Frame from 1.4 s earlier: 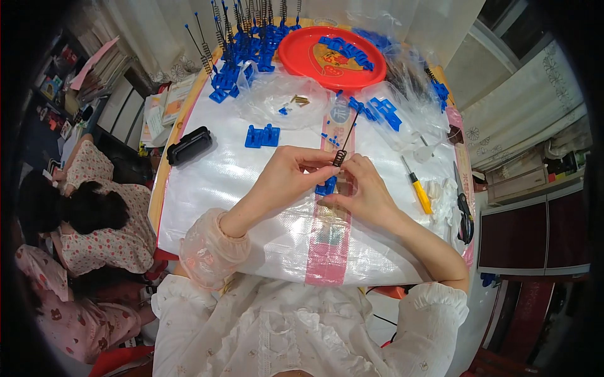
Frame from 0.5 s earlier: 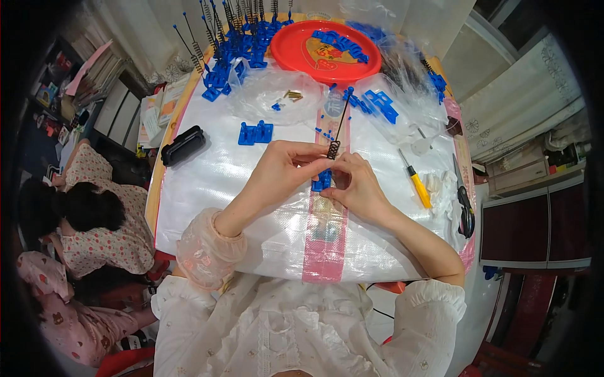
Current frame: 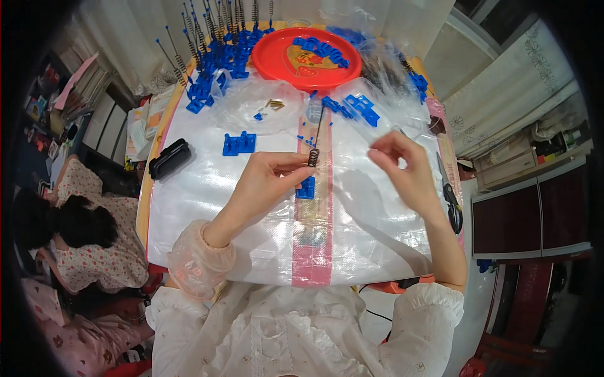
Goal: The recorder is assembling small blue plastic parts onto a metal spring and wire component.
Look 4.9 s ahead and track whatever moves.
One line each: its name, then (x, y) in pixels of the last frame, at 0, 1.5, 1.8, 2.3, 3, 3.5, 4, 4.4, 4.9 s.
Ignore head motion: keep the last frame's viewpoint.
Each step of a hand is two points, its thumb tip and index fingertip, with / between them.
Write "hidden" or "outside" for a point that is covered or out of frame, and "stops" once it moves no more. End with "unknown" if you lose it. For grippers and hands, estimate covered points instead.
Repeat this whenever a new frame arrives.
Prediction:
small white glue bottle: hidden (404, 163) (409, 159) (405, 157) (384, 169) stops
right hand: (368, 162)/(373, 151) (406, 155)/(401, 151) (415, 150)/(409, 147) (414, 149)/(402, 150) (395, 157)/(383, 161) stops

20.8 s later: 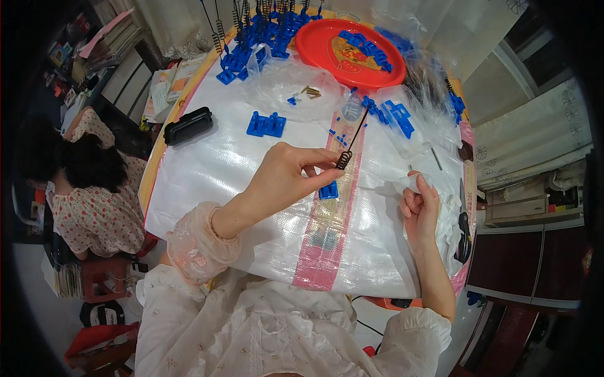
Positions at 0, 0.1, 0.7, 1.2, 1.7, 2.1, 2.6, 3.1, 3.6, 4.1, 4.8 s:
black spring wire with blue tip: (348, 151) (348, 151) (347, 150) (345, 145) (341, 145) (343, 146) (348, 148) (353, 152) (354, 149) (357, 151) (368, 152)
small white glue bottle: (411, 183) (411, 184) (483, 172) (477, 161) (446, 162) (436, 166) stops
left hand: (334, 174)/(337, 160) (334, 174)/(337, 160) (335, 173)/(339, 161) (335, 172)/(337, 161) (336, 172)/(335, 164) (335, 172)/(337, 162) (334, 172)/(339, 159) (334, 172)/(341, 159) (337, 173)/(339, 159) (321, 198)/(328, 163) (325, 200)/(331, 178)
right hand: (421, 174)/(410, 174) (425, 174)/(413, 174) (488, 178)/(481, 164) (481, 161)/(472, 147) (435, 162)/(444, 158) (440, 165)/(451, 163) (363, 184)/(364, 172) (341, 178)/(342, 165) (340, 176)/(338, 169) (339, 177)/(337, 170) (342, 178)/(343, 173)

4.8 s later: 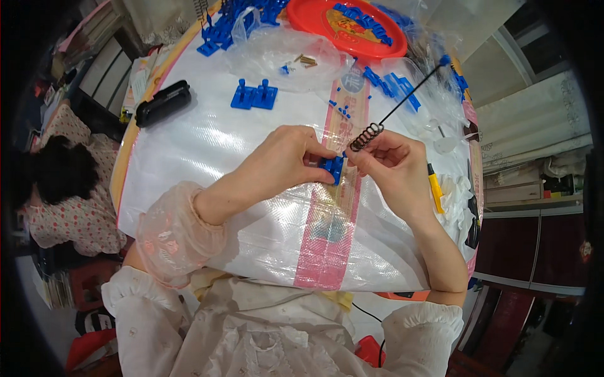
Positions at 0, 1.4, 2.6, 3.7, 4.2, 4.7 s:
right hand: (350, 155)/(351, 150) (349, 158)/(352, 154) (347, 164)/(349, 151) stops

